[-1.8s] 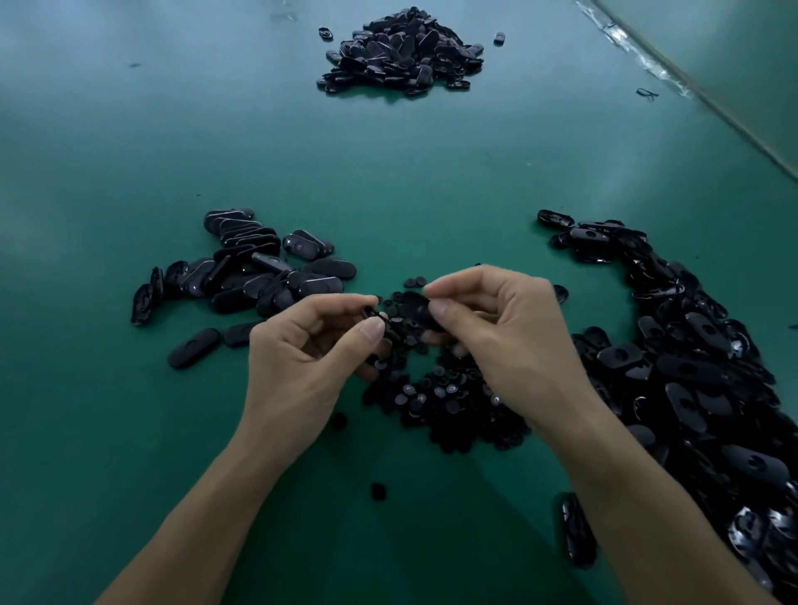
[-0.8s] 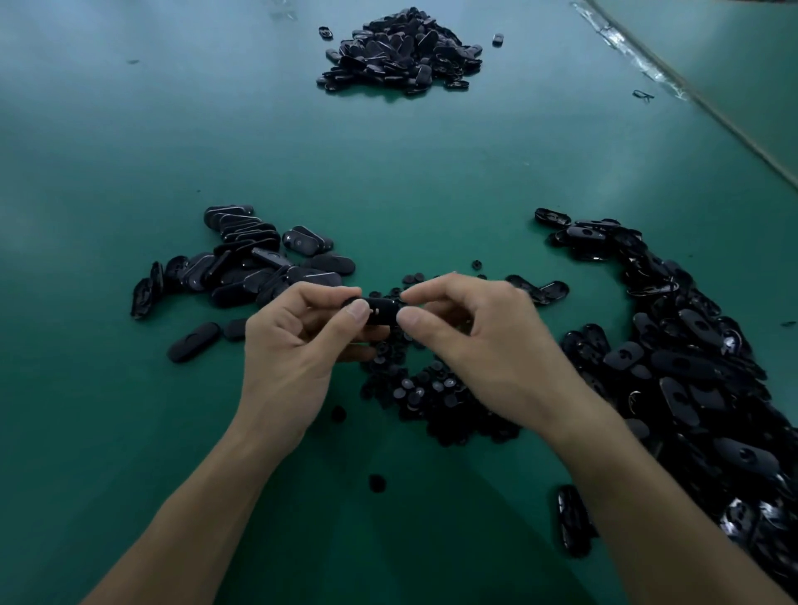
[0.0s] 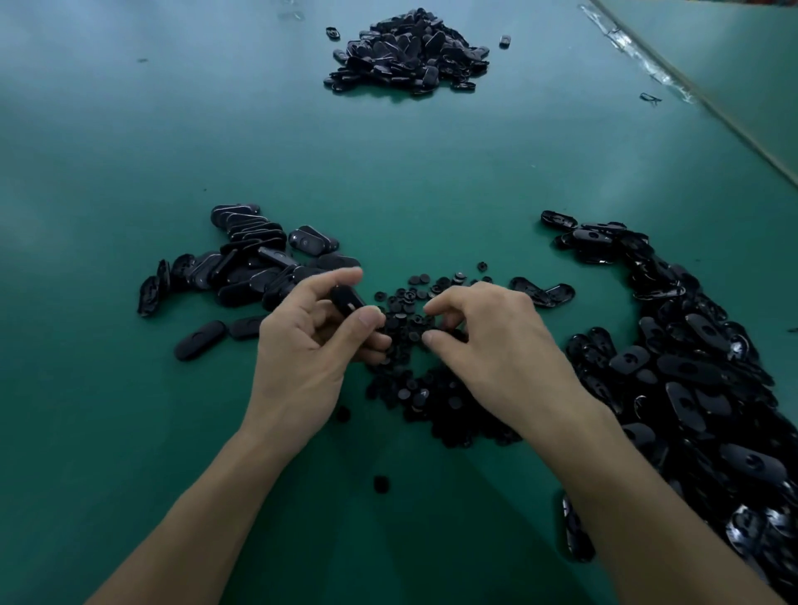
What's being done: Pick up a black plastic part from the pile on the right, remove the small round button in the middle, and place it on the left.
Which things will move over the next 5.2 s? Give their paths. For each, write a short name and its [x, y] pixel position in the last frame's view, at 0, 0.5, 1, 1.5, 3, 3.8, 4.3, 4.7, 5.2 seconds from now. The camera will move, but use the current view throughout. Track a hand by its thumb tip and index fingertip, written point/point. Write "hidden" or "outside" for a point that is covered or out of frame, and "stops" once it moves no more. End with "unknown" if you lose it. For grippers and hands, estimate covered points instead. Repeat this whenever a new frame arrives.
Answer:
black oval plastic part: [350, 303] [363, 295] [381, 304] [381, 306] [383, 325] [384, 330] [391, 328] stops
small round black button: hidden [423, 330] [424, 295] [419, 301] hidden hidden hidden hidden hidden
left hand: [374, 310]/[362, 276] [371, 314]/[359, 252] [378, 318]/[382, 281] [379, 318]/[381, 283] [389, 337]/[394, 310] [400, 335]/[401, 317] [395, 339]/[392, 312] [392, 340]/[396, 312] [393, 340]/[391, 318]
right hand: [422, 326]/[422, 304] [425, 327]/[423, 328] [425, 303]/[423, 294] [430, 299]/[416, 297] [402, 323]/[391, 324] [400, 325]/[396, 326] [406, 335]/[387, 319] [407, 333]/[395, 329] [407, 335]/[391, 324]

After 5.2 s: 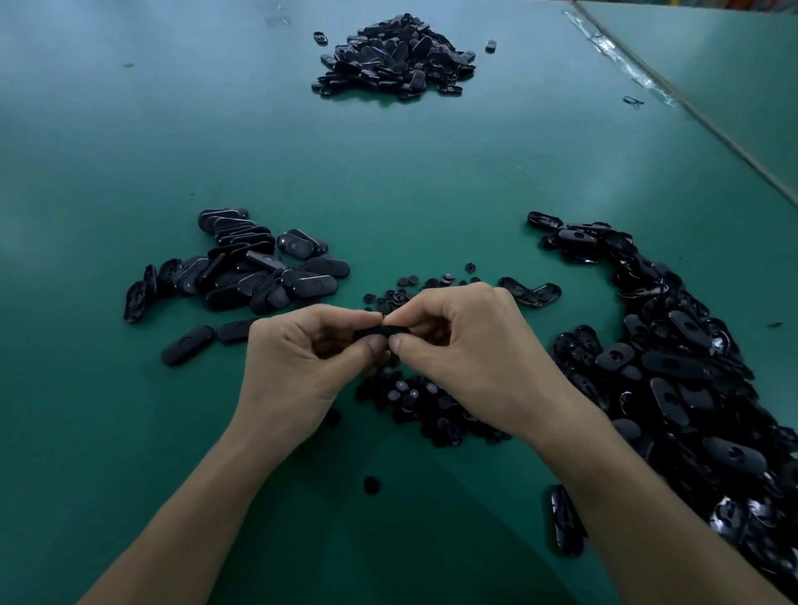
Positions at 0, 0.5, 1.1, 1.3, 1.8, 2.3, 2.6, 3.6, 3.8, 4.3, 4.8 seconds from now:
black oval plastic part: [382, 331] [289, 295] [275, 295] [279, 296] [286, 298] stops
black oval plastic part: [515, 289] [517, 290] [529, 305] [541, 300] [516, 296] [375, 326] [373, 331] [360, 307] [360, 306] [361, 308] [363, 317]
small round black button: hidden hidden hidden hidden hidden hidden hidden hidden [422, 335] [433, 310] hidden
left hand: [381, 341]/[378, 319] [305, 290]/[298, 270] [286, 295]/[280, 273] [276, 296]/[276, 272] [305, 281]/[299, 284] [368, 305]/[372, 314] [355, 309]/[368, 309] [363, 314]/[349, 303] [352, 313]/[347, 302] [360, 315]/[349, 303] [366, 326]/[357, 310]
right hand: [394, 336]/[379, 325] [509, 292]/[502, 266] [520, 279]/[528, 272] [519, 299]/[539, 286] [498, 279]/[500, 275] [369, 324]/[367, 297] [355, 343]/[354, 283] [417, 338]/[425, 314] [420, 333]/[421, 324] [439, 316]/[427, 297] [380, 321]/[366, 319]

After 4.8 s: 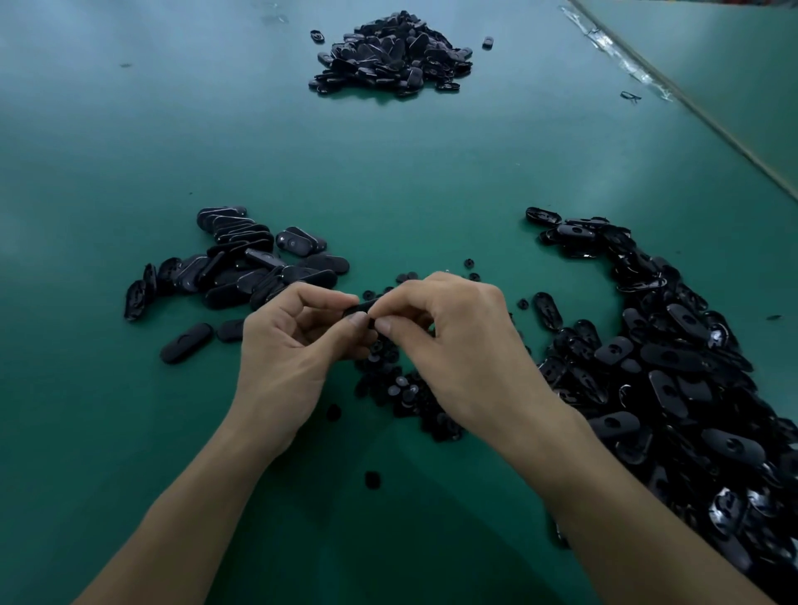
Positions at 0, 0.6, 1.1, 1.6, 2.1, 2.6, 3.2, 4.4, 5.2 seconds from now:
black oval plastic part: [362, 311] [365, 323] [364, 329] [370, 324] [376, 320] [357, 313] [298, 302] [279, 292] [279, 292]
black oval plastic part: [546, 311] [546, 311] [546, 311] [546, 311] [546, 311] [554, 307] [561, 303] [375, 324] [368, 309]
left hand: [365, 320]/[357, 306] [377, 331]/[366, 320] [381, 336]/[367, 326] [382, 334]/[375, 320] [378, 334]/[375, 308] [362, 316]/[357, 296] [300, 296]/[285, 271] [368, 324]/[363, 315] [346, 307]/[354, 297]
right hand: [380, 316]/[366, 314] [385, 316]/[372, 316] [400, 329]/[376, 333] [392, 324]/[375, 317] [390, 323]/[379, 320] [443, 290]/[431, 278] [562, 307]/[545, 288] [379, 321]/[378, 313] [407, 333]/[405, 322]

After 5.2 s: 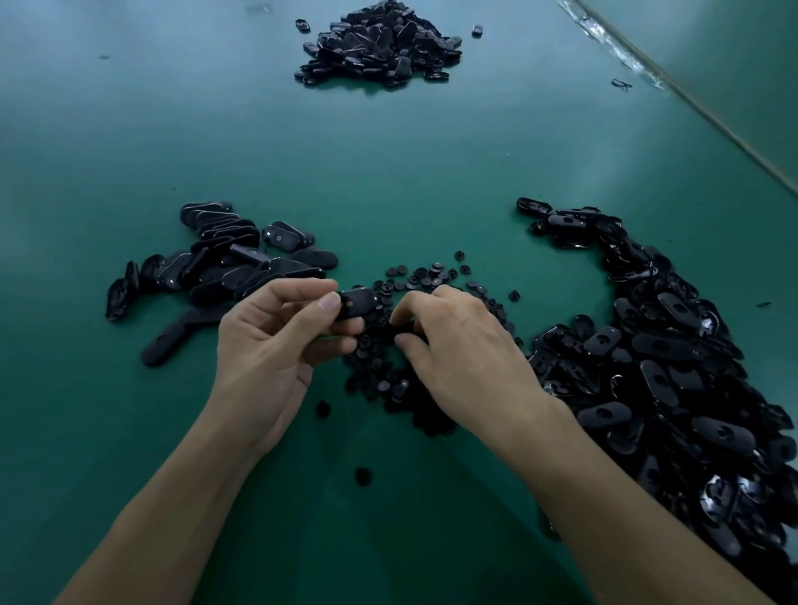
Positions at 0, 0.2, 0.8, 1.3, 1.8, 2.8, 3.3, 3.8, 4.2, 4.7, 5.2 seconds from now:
black oval plastic part: [350, 303] [351, 303] [351, 303] [357, 305] [352, 319] [354, 312] [355, 316] [362, 319] [360, 322] [368, 314] [366, 316]
left hand: [332, 302]/[339, 292] [333, 302]/[337, 292] [332, 303]/[336, 293] [345, 307]/[340, 297] [369, 326]/[367, 314] [357, 317]/[350, 303] [363, 325]/[356, 310] [372, 329]/[362, 316] [369, 329]/[355, 319] [366, 324]/[347, 319] [369, 328]/[362, 311]
right hand: [396, 327]/[395, 316] [399, 321]/[398, 320] [429, 303]/[402, 300] [423, 292]/[403, 304] [363, 303]/[344, 308] [367, 298]/[345, 297] [372, 308]/[357, 308] [383, 313]/[377, 311] [383, 317]/[371, 320] [376, 310]/[358, 294] [383, 317]/[364, 308]

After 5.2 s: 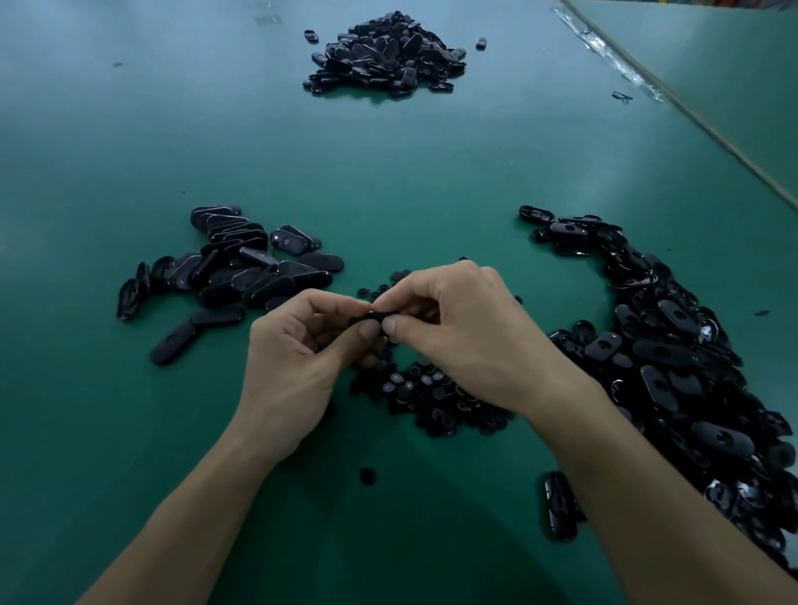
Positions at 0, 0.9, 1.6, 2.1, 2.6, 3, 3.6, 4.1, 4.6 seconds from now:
black oval plastic part: [373, 317] [376, 319] [377, 319] [285, 274] [263, 290] [267, 282] stops
black oval plastic part: hidden hidden hidden hidden [560, 344] [560, 335] [545, 319] [445, 347] [391, 320]
left hand: [375, 329]/[369, 312] [379, 333]/[372, 310] [375, 327]/[372, 305] [287, 278]/[279, 251] [283, 281]/[268, 262] [312, 286]/[278, 253] [345, 285]/[329, 290] [436, 318]/[435, 303] [368, 305]/[378, 284]
right hand: [389, 318]/[371, 310] [396, 319]/[380, 308] [394, 316]/[372, 298] [445, 325]/[427, 299] [548, 346]/[546, 310] [539, 339]/[539, 315] [538, 332]/[539, 321] [431, 364]/[433, 330] [436, 356]/[431, 330]

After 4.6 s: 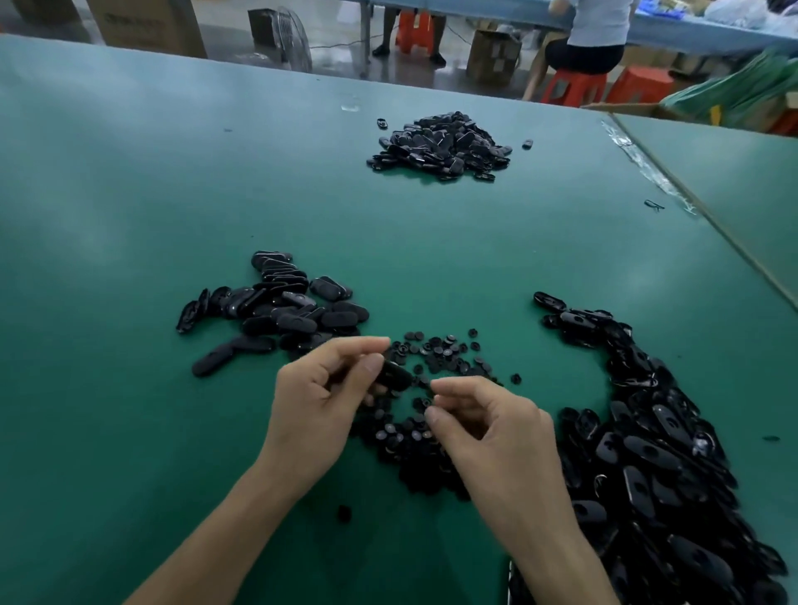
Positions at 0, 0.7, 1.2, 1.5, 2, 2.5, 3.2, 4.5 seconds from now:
black oval plastic part: [391, 373] [374, 356] [404, 383] [410, 390] [407, 388] [399, 376] [404, 372] [403, 380]
small round black button: hidden [423, 407] [423, 387] hidden hidden hidden hidden hidden
left hand: [375, 357]/[387, 341] [363, 358]/[367, 340] [401, 383]/[398, 363] [399, 393]/[407, 372] [406, 391]/[408, 370] [402, 383]/[397, 368] [393, 387]/[396, 367] [403, 386]/[401, 367]
right hand: [427, 413]/[426, 389] [428, 411]/[419, 402] [423, 397]/[414, 371] [417, 403]/[414, 394] [413, 390]/[409, 387] [406, 389]/[399, 383] [405, 392]/[401, 375] [413, 387]/[410, 370]

